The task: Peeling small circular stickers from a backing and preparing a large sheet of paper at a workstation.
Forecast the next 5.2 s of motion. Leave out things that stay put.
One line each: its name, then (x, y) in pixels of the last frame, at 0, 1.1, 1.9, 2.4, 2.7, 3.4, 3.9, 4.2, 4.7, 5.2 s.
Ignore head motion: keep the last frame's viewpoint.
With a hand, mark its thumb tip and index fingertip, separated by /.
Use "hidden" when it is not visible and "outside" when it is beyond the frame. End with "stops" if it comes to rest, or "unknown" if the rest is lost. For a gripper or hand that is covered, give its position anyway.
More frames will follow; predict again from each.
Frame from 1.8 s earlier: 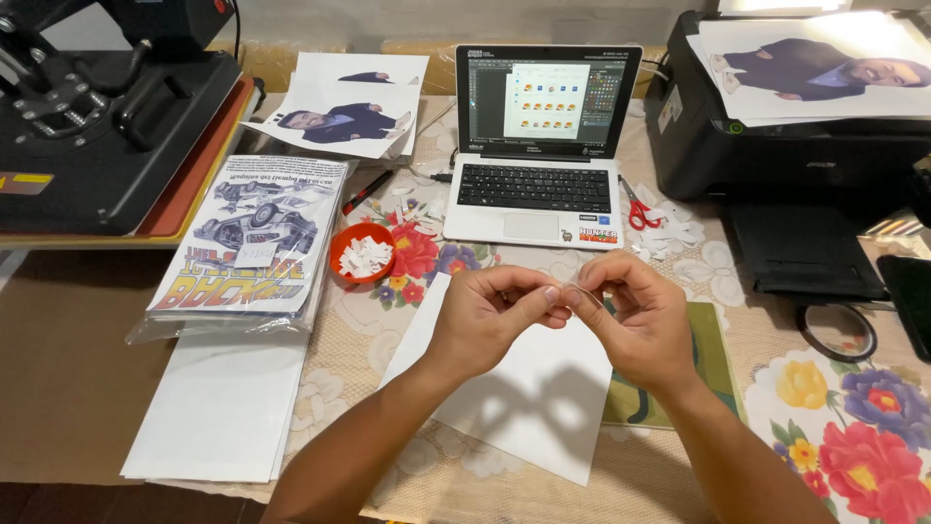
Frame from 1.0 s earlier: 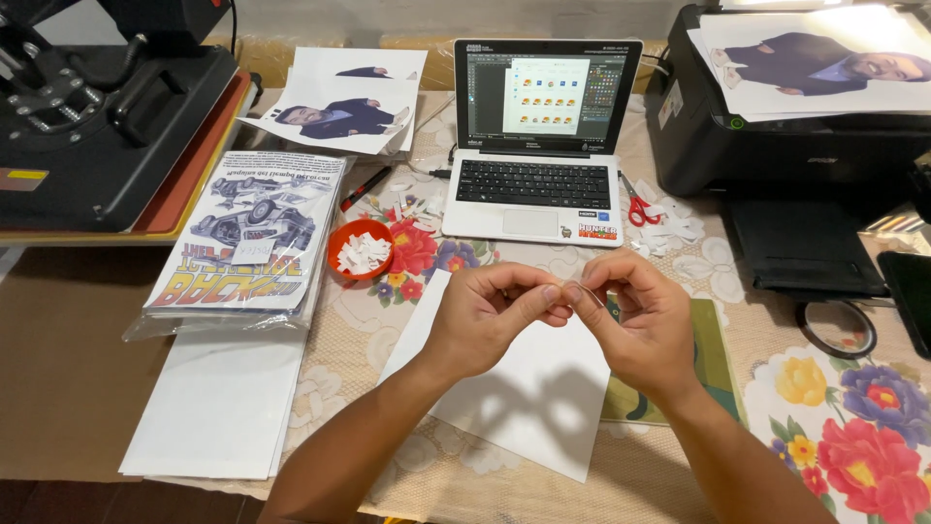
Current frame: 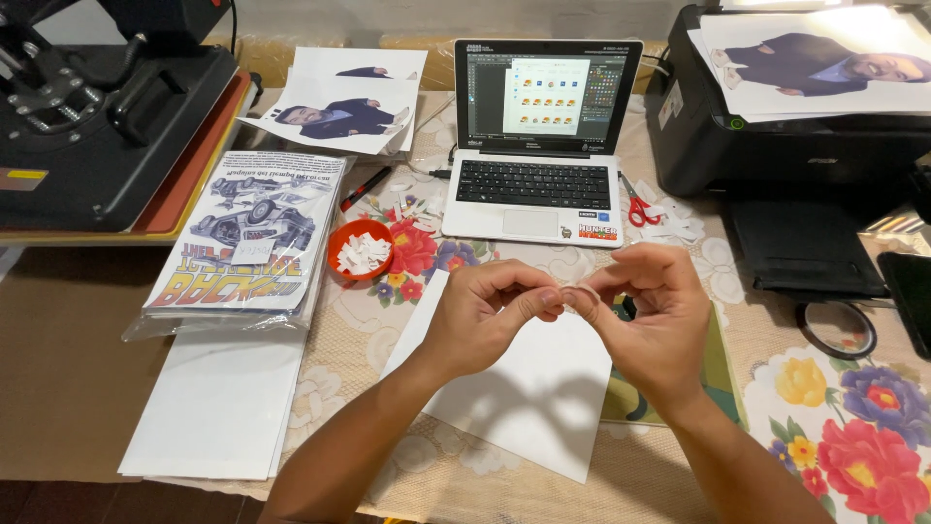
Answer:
small white sticker backing strip: (570, 290) (588, 290) (594, 284) (589, 302) (580, 309) (585, 311) (600, 323) (584, 304) (375, 234) hidden
left hand: (554, 295)/(559, 293) (560, 292)/(565, 304) (560, 298)/(567, 309) (565, 303)/(572, 310) (592, 325)/(581, 305) (583, 317)/(576, 316) (586, 327)/(575, 331) (562, 309)/(566, 312) (362, 244)/(356, 238) (354, 245)/(355, 239)
right hand: (567, 292)/(614, 257) (576, 290)/(594, 296) (585, 290)/(609, 278) (611, 278)/(602, 302) (607, 282)/(598, 309) (603, 293)/(587, 316) (627, 293)/(602, 320) (616, 280)/(599, 317) (568, 314)/(564, 306) (548, 371)/(563, 299)

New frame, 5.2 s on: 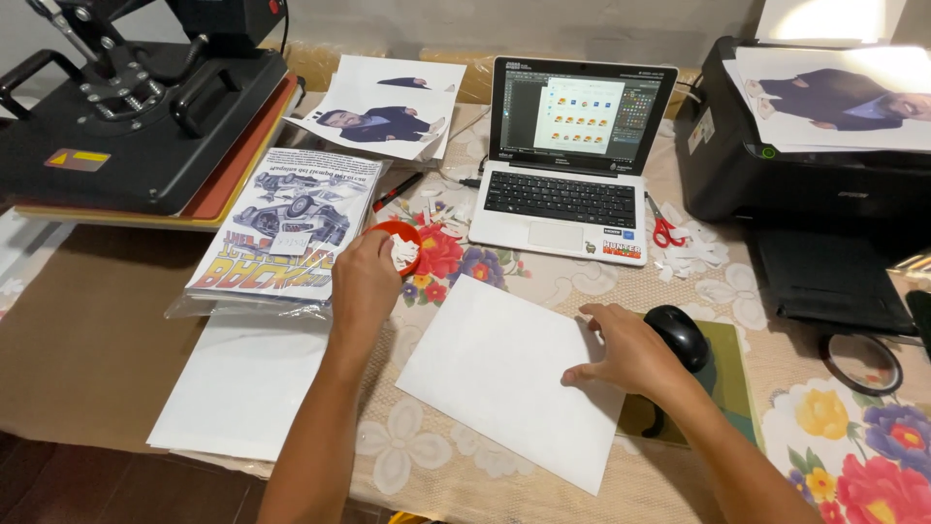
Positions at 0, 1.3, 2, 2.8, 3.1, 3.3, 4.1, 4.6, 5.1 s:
large white paper sheet: (516, 376) (555, 244) (593, 199) (595, 194) (587, 192) (584, 207) (565, 216) (612, 240) (638, 249)
left hand: (388, 244)/(388, 238) (510, 327)/(510, 295) (537, 249)/(534, 298) (576, 285)/(592, 291) (572, 276)/(575, 268) (566, 269)/(560, 247) (550, 283)/(555, 282) (542, 268)/(561, 268) (558, 268)/(578, 266)
right hand: (568, 380)/(586, 311) (650, 250)/(646, 233) (575, 332)/(591, 290) (584, 318)/(581, 315) (581, 304)/(573, 308) (580, 306)/(579, 306) (565, 317)/(558, 315) (564, 316)/(559, 316) (574, 309)/(573, 314)

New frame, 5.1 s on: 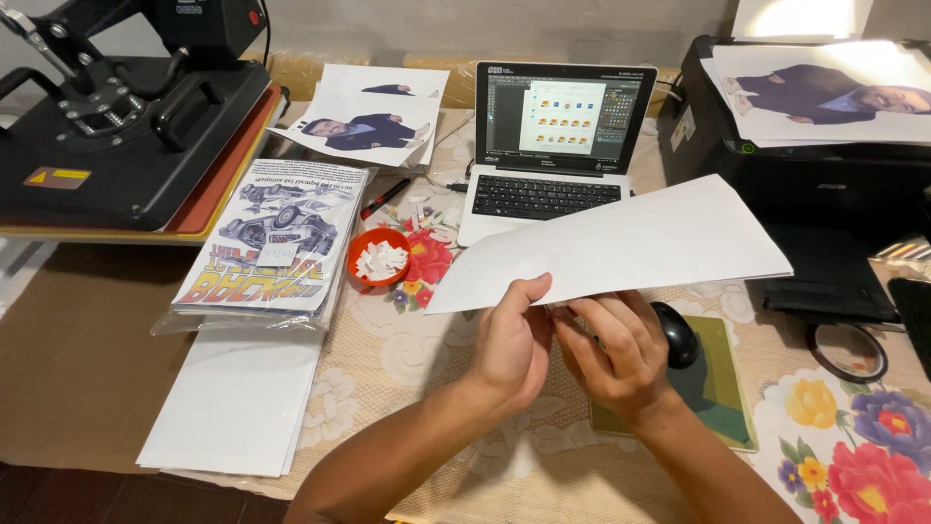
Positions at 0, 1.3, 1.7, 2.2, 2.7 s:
large white paper sheet: (618, 250) (535, 241) (478, 259) (506, 309) (526, 326)
small white sticker piece: hidden (575, 318) (790, 372) hidden hidden
left hand: (543, 271)/(563, 268) (513, 278)/(529, 268) (453, 298)/(465, 293) (470, 331)/(480, 321) (470, 345)/(474, 325)
right hand: (560, 312)/(559, 317) (586, 321)/(574, 325) (787, 391)/(802, 370) (855, 458)/(861, 479) (891, 461)/(901, 462)

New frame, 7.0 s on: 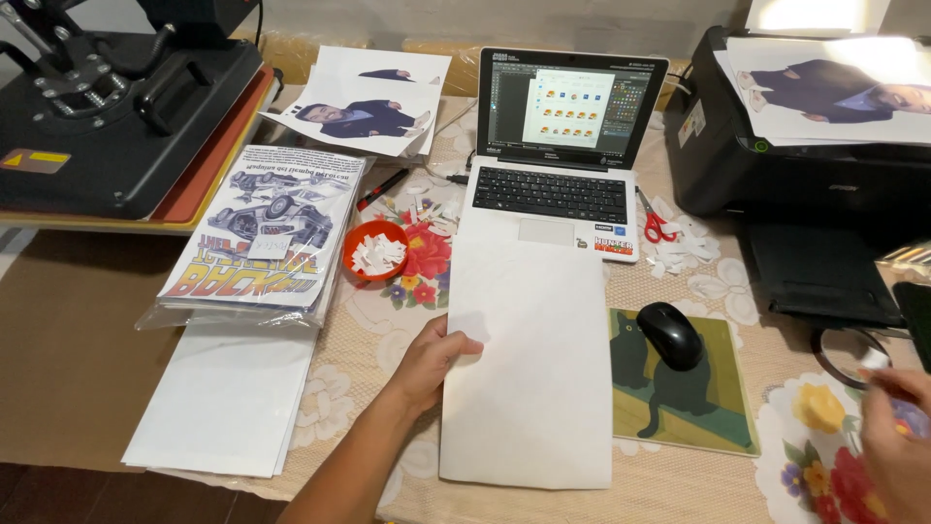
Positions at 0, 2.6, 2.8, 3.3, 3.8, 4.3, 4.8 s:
small white sticker piece: (874, 360) (832, 345) hidden hidden hidden hidden hidden
left hand: (476, 347)/(480, 332) (475, 306)/(475, 289) (475, 309)/(478, 285) (473, 294)/(470, 281) stops
right hand: (869, 389)/(874, 368) (808, 359)/(809, 342) (655, 335)/(646, 320) (491, 274)/(494, 266) (500, 270)/(498, 263) stops

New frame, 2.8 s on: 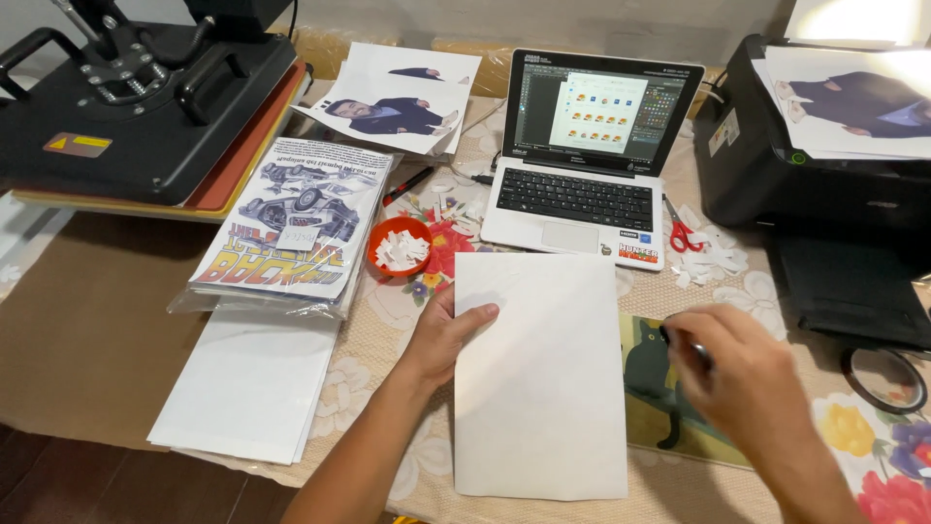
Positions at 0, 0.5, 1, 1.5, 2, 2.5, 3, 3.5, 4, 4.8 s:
right hand: (680, 344)/(671, 329) (515, 275)/(519, 267) (524, 271)/(522, 263) (528, 270)/(524, 263) (523, 274)/(522, 264) (527, 281)/(519, 266) (524, 275)/(522, 268) (526, 276)/(523, 267) (526, 273)/(523, 269) (525, 280)/(527, 277)

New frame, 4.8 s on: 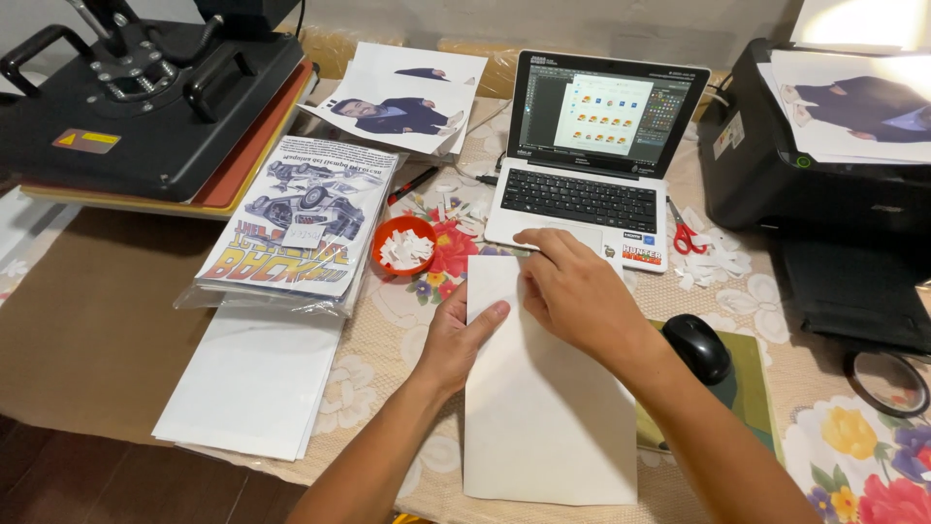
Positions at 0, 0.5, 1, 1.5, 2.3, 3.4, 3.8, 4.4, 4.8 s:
small white sticker piece: hidden hidden hidden hidden (528, 250) (534, 250) (560, 303) (573, 304) (572, 309)
left hand: (511, 297)/(505, 286) (510, 296)/(504, 286) (508, 297)/(502, 287) (508, 297)/(502, 287) (511, 301)/(508, 297) (494, 309)/(454, 274) (480, 316)/(454, 283) (469, 233)/(469, 237) (468, 229)/(468, 234)
right hand: (530, 279)/(533, 276) (530, 272)/(535, 273) (540, 256)/(540, 256) (535, 271)/(533, 267) (541, 240)/(536, 241) (549, 252)/(542, 242) (574, 308)/(569, 300) stops

